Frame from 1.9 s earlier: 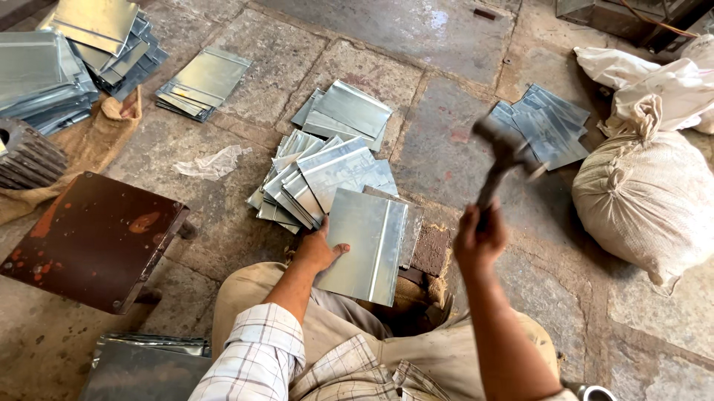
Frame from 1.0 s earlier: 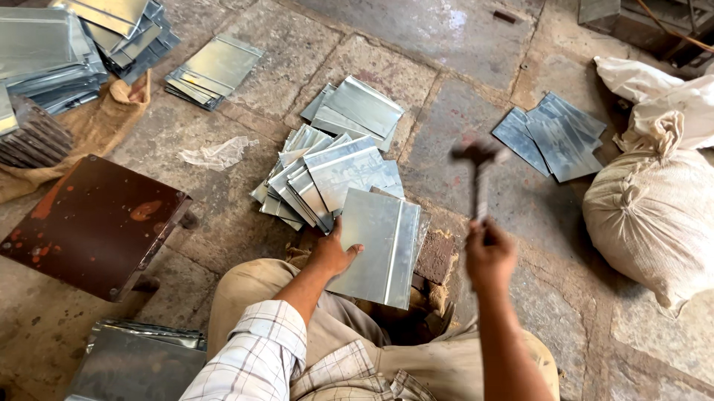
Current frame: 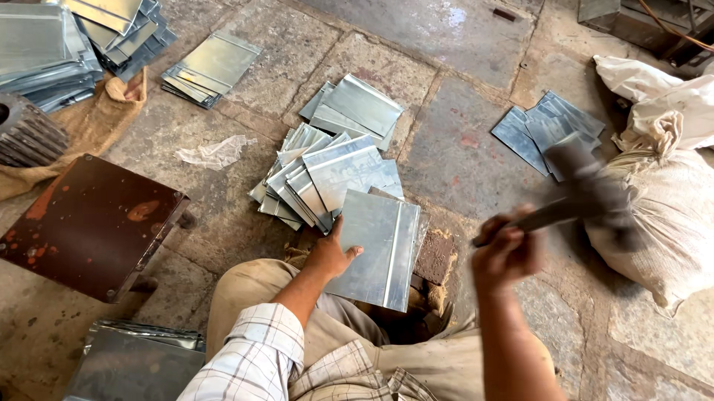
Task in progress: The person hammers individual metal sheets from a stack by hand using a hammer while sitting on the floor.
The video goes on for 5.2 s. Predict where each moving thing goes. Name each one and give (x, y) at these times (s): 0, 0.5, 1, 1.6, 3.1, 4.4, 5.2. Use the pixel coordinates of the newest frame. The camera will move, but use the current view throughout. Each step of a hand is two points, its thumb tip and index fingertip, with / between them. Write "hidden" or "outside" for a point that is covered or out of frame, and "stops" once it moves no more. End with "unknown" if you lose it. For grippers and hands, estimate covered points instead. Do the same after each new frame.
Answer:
metal hammer: (563, 209) (517, 145) (434, 206) (417, 232) (425, 220) (411, 246) (408, 234)
galvanized metal sheet with folded edge: (374, 250) (371, 246) (369, 244) (369, 245) (372, 239) (374, 234) (369, 226)
left hand: (361, 249)/(337, 214) (359, 247)/(332, 212) (356, 243)/(330, 218) (356, 244)/(333, 221) (355, 236)/(334, 217) (352, 230)/(334, 217) (348, 223)/(332, 214)
right hand: (502, 231)/(496, 227) (504, 204)/(497, 203) (439, 238)/(448, 229) (432, 254)/(435, 251) (434, 255)/(444, 240) (431, 269)/(431, 265) (425, 266)/(433, 250)

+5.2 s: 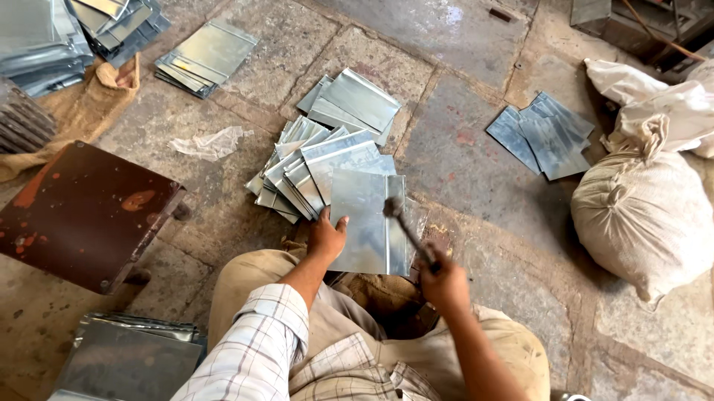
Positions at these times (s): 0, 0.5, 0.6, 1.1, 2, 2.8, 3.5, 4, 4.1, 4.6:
metal hammer: (407, 231) (528, 244) (416, 236) (602, 236) (415, 235) (409, 241) (412, 242) (520, 257) (407, 247) (612, 254)
galvanized metal sheet with folded edge: (367, 222) (370, 223) (369, 221) (363, 219) (363, 212) (357, 210) (354, 208) stops
left hand: (346, 218)/(331, 209) (347, 218)/(330, 209) (346, 218)/(330, 209) (340, 216)/(323, 210) (339, 212)/(322, 208) (331, 209)/(315, 207) (326, 206)/(314, 207) stops
right hand: (423, 262)/(431, 246) (475, 258)/(473, 257) (429, 262)/(432, 258) (516, 254)/(520, 243) (429, 274)/(432, 268) (422, 273)/(427, 264) (425, 274)/(432, 262) (472, 268)/(469, 262) (427, 274)/(428, 270) (528, 276)/(523, 253)

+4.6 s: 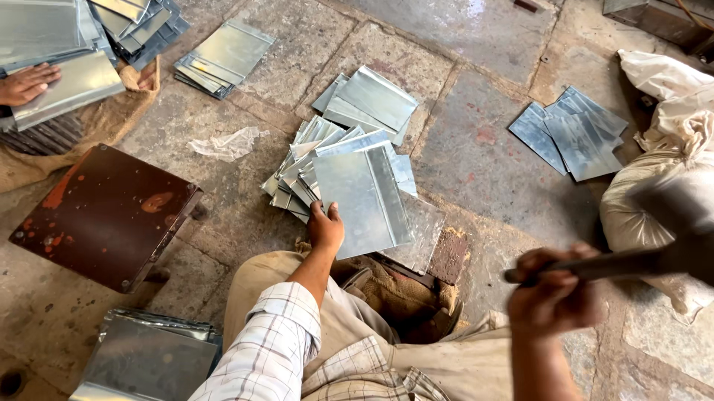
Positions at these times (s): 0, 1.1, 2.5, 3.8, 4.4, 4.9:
metal hammer: (636, 262) (428, 238) (416, 262) (454, 270) (472, 278) (689, 386)
galvanized metal sheet with folded edge: (361, 203) (360, 202) (358, 202) (373, 187) (380, 220) (379, 218)
left hand: (334, 203)/(322, 203) (334, 202)/(319, 201) (336, 202)/(322, 200) (347, 206)/(340, 196) (332, 211)/(325, 210) (357, 222)/(333, 222)
right hand: (543, 282)/(539, 257) (441, 274)/(450, 262) (431, 289)/(435, 279) (445, 286)/(449, 299) (460, 285)/(461, 294) (575, 316)/(589, 305)

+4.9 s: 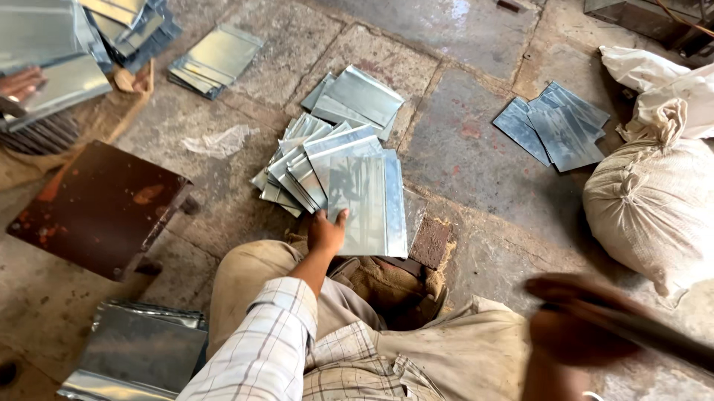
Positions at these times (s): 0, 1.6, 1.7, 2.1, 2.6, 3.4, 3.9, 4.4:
metal hammer: (636, 329) (572, 207) (607, 268) (443, 218) (447, 251) (415, 238) (582, 309) (628, 230)
galvanized metal sheet with folded edge: (367, 207) (363, 193) (364, 192) (362, 190) (370, 196) (371, 202) (374, 207) (377, 214)
right hand: (538, 276)/(551, 265) (516, 238)/(514, 221) (530, 265)/(524, 247) (443, 248)/(443, 257) (431, 257)/(431, 267) (420, 252)/(427, 263) (468, 263)/(465, 253) (594, 246)/(583, 231)

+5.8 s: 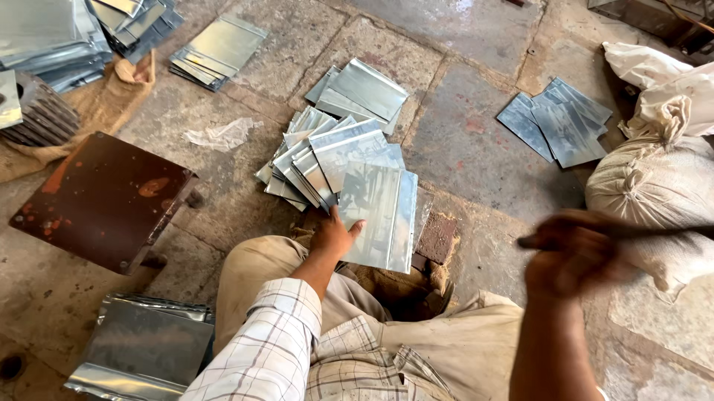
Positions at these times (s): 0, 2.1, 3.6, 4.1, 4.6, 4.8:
metal hammer: (653, 234) (634, 229) (657, 277) (470, 175) (417, 211) (476, 165)
left hand: (363, 221)/(331, 204) (358, 232)/(324, 215) (359, 232)/(325, 217) stops
right hand: (579, 240)/(574, 230) (580, 232)/(559, 233) (561, 234)/(570, 242) (464, 233)/(467, 231) (435, 244)/(438, 240) (462, 226)/(466, 220)

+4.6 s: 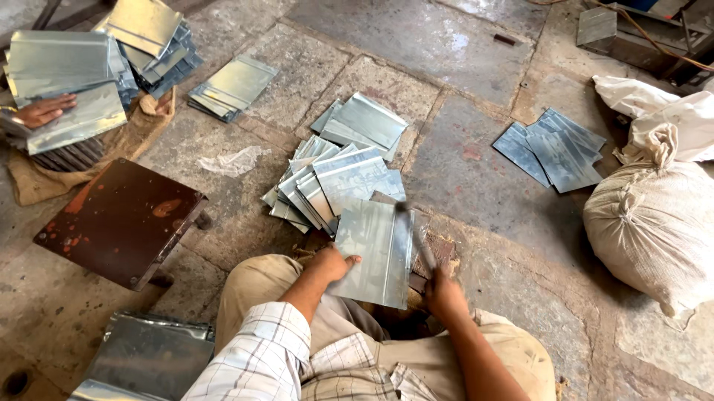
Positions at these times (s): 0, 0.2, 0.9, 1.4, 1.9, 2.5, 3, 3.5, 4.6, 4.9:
metal hammer: (417, 236) (471, 191) (430, 207) (442, 252) (416, 258) (420, 262) (425, 268) (437, 265) stops
galvanized metal sheet with folded edge: (370, 252) (371, 253) (370, 253) (366, 243) (540, 119) (566, 148) (566, 148) hidden hidden hidden
galvanized metal sheet with folded edge: (354, 180) (354, 180) (354, 180) (354, 180) (354, 180) (354, 180) (351, 198) (357, 199) (335, 177) (342, 177)
left hand: (361, 257)/(330, 246) (360, 258)/(331, 246) (360, 258)/(329, 245) (341, 237)/(342, 242) (487, 155)/(491, 168) (303, 214)/(305, 217) (326, 218)/(325, 230) (339, 215)/(331, 229) (310, 186)/(310, 188) (305, 199)/(304, 201)
right hand: (436, 269)/(438, 265) (459, 250)/(464, 245) (433, 263)/(440, 254) (437, 285)/(436, 288) (417, 300)/(419, 298) (413, 301)/(422, 300) (416, 307)/(423, 312) (426, 304)/(428, 303) (424, 300)/(426, 301) (426, 298)/(427, 297)

